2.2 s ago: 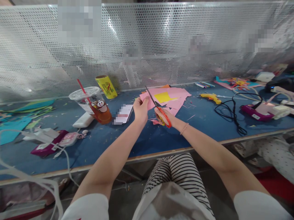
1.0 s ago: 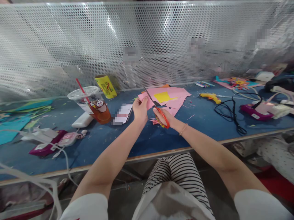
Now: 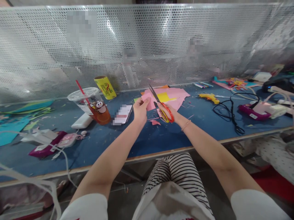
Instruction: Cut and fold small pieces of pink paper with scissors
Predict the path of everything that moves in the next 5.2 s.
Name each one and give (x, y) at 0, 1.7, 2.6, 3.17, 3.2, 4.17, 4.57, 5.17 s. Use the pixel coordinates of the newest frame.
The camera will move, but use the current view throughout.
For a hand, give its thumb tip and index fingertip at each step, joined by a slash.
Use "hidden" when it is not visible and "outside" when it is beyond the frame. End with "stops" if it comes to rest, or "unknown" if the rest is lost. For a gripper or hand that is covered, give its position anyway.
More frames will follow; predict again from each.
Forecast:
red and yellow handled scissors: (162, 108) (169, 117) stops
small folded pink paper: (148, 101) (156, 104) (158, 105) (158, 105) (158, 106) (159, 105) (156, 105) (158, 106)
left hand: (150, 99)/(148, 100) (157, 107)/(156, 103) (157, 106)/(157, 103) (155, 106)/(157, 104) (154, 106)/(157, 104) (160, 106)/(156, 100) unknown
right hand: (158, 103)/(160, 111) (159, 107)/(165, 108) (162, 105)/(159, 102) (165, 105)/(162, 101) (165, 104)/(162, 100) (161, 104)/(163, 105) (160, 105)/(162, 105) (160, 105)/(157, 102)

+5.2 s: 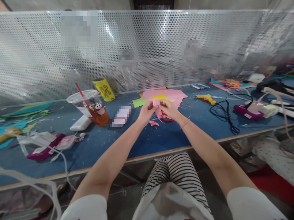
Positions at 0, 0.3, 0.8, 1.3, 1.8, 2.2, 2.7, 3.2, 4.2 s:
small folded pink paper: (157, 107) (157, 107) (154, 105) (153, 106) (153, 107) (153, 108) (153, 109) (157, 113) (158, 112)
left hand: (159, 107)/(159, 102) (158, 107)/(158, 104) (157, 105)/(154, 104) (156, 106)/(153, 104) (156, 105)/(153, 104) (155, 104)/(153, 105) (155, 104)/(153, 105) (159, 110)/(158, 110) (161, 109)/(159, 112)
right hand: (159, 106)/(156, 103) (159, 106)/(160, 104) (154, 112)/(158, 110) (154, 112)/(158, 111) (154, 112)/(157, 111) (154, 113)/(159, 112) (154, 112)/(158, 112) (156, 107)/(156, 107) (159, 105)/(158, 105)

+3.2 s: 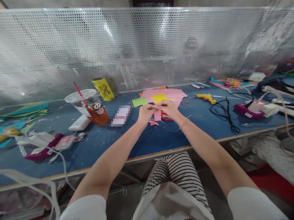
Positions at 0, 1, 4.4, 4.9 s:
red and yellow handled scissors: (166, 117) (166, 117) (158, 111) (158, 111)
small folded pink paper: (157, 112) (158, 112) (141, 99) (142, 99)
left hand: (159, 109)/(158, 109) (161, 109)/(159, 111) (145, 99)/(143, 99) (145, 98)/(143, 100)
right hand: (156, 107)/(156, 107) (158, 104)/(158, 105) (154, 111)/(155, 113) (153, 109)/(155, 113)

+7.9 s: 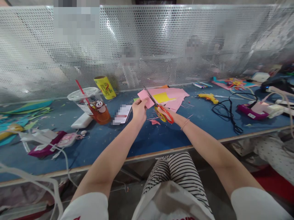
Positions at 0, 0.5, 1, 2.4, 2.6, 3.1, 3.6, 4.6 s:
red and yellow handled scissors: (160, 109) (160, 109) (159, 108) (168, 116) stops
small folded pink paper: (146, 99) (146, 99) (147, 99) (156, 105) (156, 103) (156, 103) (158, 104) (156, 106)
left hand: (148, 98)/(147, 97) (148, 98)/(147, 98) (149, 99)/(148, 98) (158, 103)/(153, 101) (159, 104)/(156, 101) (158, 104)/(157, 100) (158, 106)/(158, 104) (154, 102)/(153, 103)

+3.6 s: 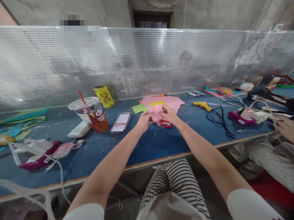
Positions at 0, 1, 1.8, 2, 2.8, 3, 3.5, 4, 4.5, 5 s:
left hand: (156, 114)/(156, 112) (152, 110)/(151, 111) (154, 111)/(152, 106) (156, 114)/(154, 108) (155, 113)/(155, 112) (156, 113)/(155, 112) (151, 112)/(150, 111) (152, 111)/(150, 109) (149, 111)/(148, 109) (149, 111)/(149, 109)
right hand: (160, 113)/(158, 109) (160, 117)/(152, 115) (158, 110)/(158, 111) (159, 110)/(159, 112) (157, 114)/(158, 112) (158, 114)/(158, 112) (162, 110)/(161, 107) stops

